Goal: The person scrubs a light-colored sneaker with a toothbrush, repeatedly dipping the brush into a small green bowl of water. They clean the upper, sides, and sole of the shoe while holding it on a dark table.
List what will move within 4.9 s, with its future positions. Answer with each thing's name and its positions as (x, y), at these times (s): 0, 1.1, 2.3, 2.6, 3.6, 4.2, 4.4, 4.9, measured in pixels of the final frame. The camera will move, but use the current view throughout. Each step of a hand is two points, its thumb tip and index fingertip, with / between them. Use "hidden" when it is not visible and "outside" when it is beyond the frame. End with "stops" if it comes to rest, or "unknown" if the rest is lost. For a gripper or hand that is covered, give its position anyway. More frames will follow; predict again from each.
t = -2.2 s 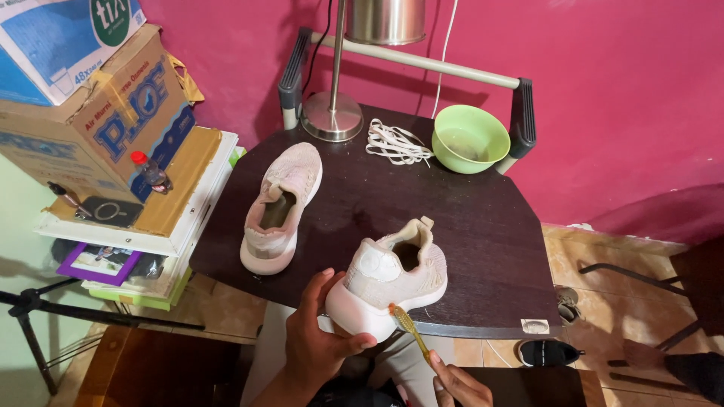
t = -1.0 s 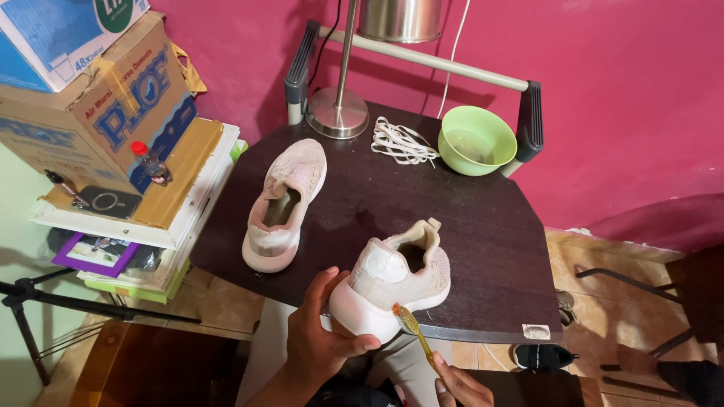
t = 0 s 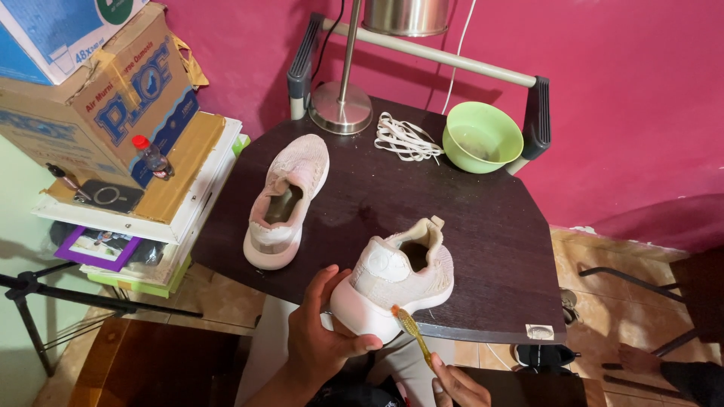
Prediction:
pale pink sneaker: (395, 278) (392, 274) (353, 244) (347, 239) (362, 248) (404, 211) (421, 205) (429, 207)
yellow toothbrush: (416, 336) (432, 311) (496, 138) (506, 149) (507, 151) (506, 148) (510, 144) (522, 176)
right hand: (436, 376)/(435, 352) (438, 364)/(433, 343) (514, 147)/(508, 139) (519, 166)/(512, 150) (514, 179)/(512, 156) (509, 180)/(508, 157) (511, 181)/(510, 155) (520, 210)/(528, 185)

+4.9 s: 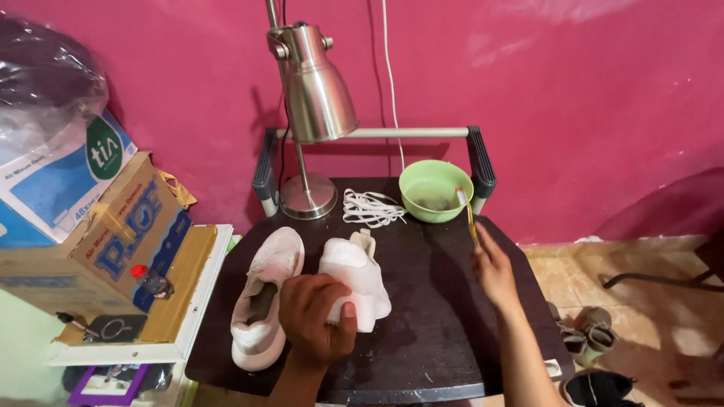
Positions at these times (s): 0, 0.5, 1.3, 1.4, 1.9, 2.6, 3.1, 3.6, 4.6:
pale pink sneaker: (356, 280) (360, 316) (358, 321) (358, 321) (357, 323) (340, 328) (321, 326) (305, 328) (312, 323)
yellow toothbrush: (469, 218) (412, 364) (393, 369) (391, 374) (385, 384) (386, 347) (367, 366) (396, 329) (359, 353)
left hand: (348, 302)/(347, 292) (361, 369)/(352, 357) (346, 370)/(342, 360) (345, 370)/(341, 361) (342, 371)/(340, 362) (317, 372)/(317, 365) (278, 364)/(284, 355) (236, 362)/(242, 348) (261, 356)/(264, 349)
right hand: (478, 249)/(478, 225) outside/(431, 380) outside/(407, 387) outside/(406, 389) outside/(403, 400) (395, 406)/(394, 370) outside/(381, 384) (406, 390)/(404, 351) (386, 401)/(395, 377)

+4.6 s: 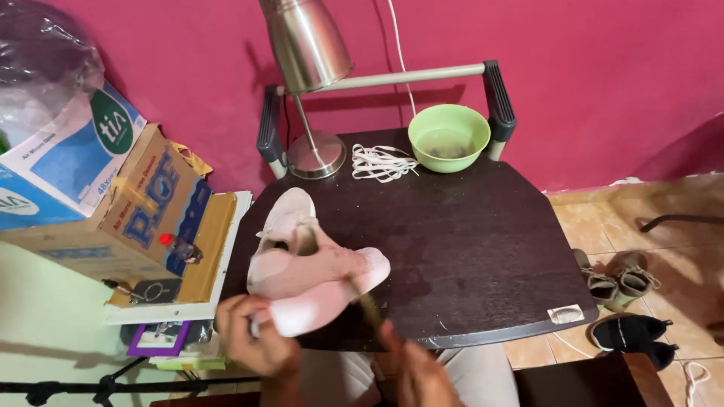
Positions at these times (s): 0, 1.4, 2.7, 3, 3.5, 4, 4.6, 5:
pale pink sneaker: (315, 279) (320, 271) (331, 268) (341, 268) (381, 262) (378, 271) (386, 252) (390, 246)
yellow toothbrush: (369, 306) (405, 279) (375, 296) (402, 290) (424, 305) (432, 299) (441, 293) (454, 246)
left hand: (264, 312)/(270, 305) (270, 298)/(279, 278) (304, 307)/(296, 267) (338, 297)/(333, 269) (355, 275)/(386, 245) (359, 286)/(385, 256) (382, 242)/(390, 216) (396, 218)/(404, 197)
right hand: (398, 349)/(405, 327) (421, 328)/(414, 291) (412, 355)/(394, 323) (431, 354)/(416, 319) (481, 366)/(459, 328) unknown

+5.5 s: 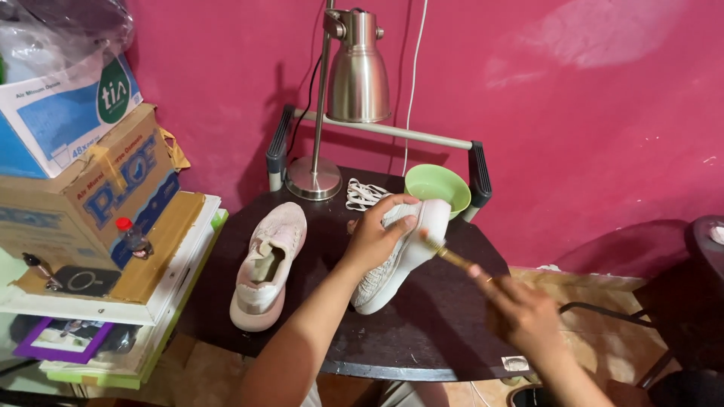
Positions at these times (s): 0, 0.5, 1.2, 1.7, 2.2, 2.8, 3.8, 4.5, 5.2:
pale pink sneaker: (397, 254) (385, 243) (375, 233) (376, 236) (382, 238) (379, 236) (383, 239) (358, 244) (367, 244)
yellow toothbrush: (450, 256) (434, 233) (376, 317) (391, 292) (431, 229) (382, 322) (386, 319) (417, 259) (384, 272)
left hand: (411, 218)/(415, 205) (391, 195)/(394, 182) (371, 183)/(372, 172) (374, 188)/(374, 174) (384, 196)/(385, 181) (376, 191)/(375, 176) (384, 193)/(383, 178) (325, 190)/(339, 187) (346, 184)/(360, 187)
right hand: (493, 291)/(471, 272) (479, 267)/(454, 249) (422, 346)/(402, 319) (431, 331)/(411, 302) (482, 259)/(453, 238) (430, 339)/(405, 320) (423, 354)/(405, 325) (440, 301)/(429, 276) (428, 290)/(408, 270)

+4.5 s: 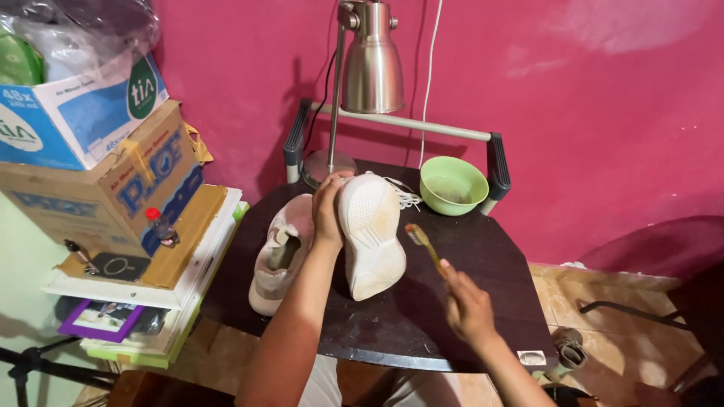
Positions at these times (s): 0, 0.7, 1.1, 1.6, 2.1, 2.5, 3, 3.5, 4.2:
pale pink sneaker: (371, 235) (380, 235) (383, 234) (383, 234) (365, 246) (361, 235) (455, 269) stops
yellow toothbrush: (430, 250) (396, 263) (401, 284) (417, 275) (505, 268) (491, 270) (539, 261) stops
left hand: (338, 181)/(352, 177) (358, 175)/(373, 178) (360, 174)/(375, 176) (364, 175)/(378, 179) (348, 200)/(360, 181) (372, 256)/(377, 186) (471, 331)/(496, 299) (445, 331)/(462, 288) (303, 253)/(289, 253)
right hand: (453, 293)/(442, 267) (441, 281)/(421, 260) (443, 293)/(420, 280) (451, 281)/(440, 268) (528, 293)/(525, 279) (517, 297)/(513, 282) (555, 289)/(550, 275) stops

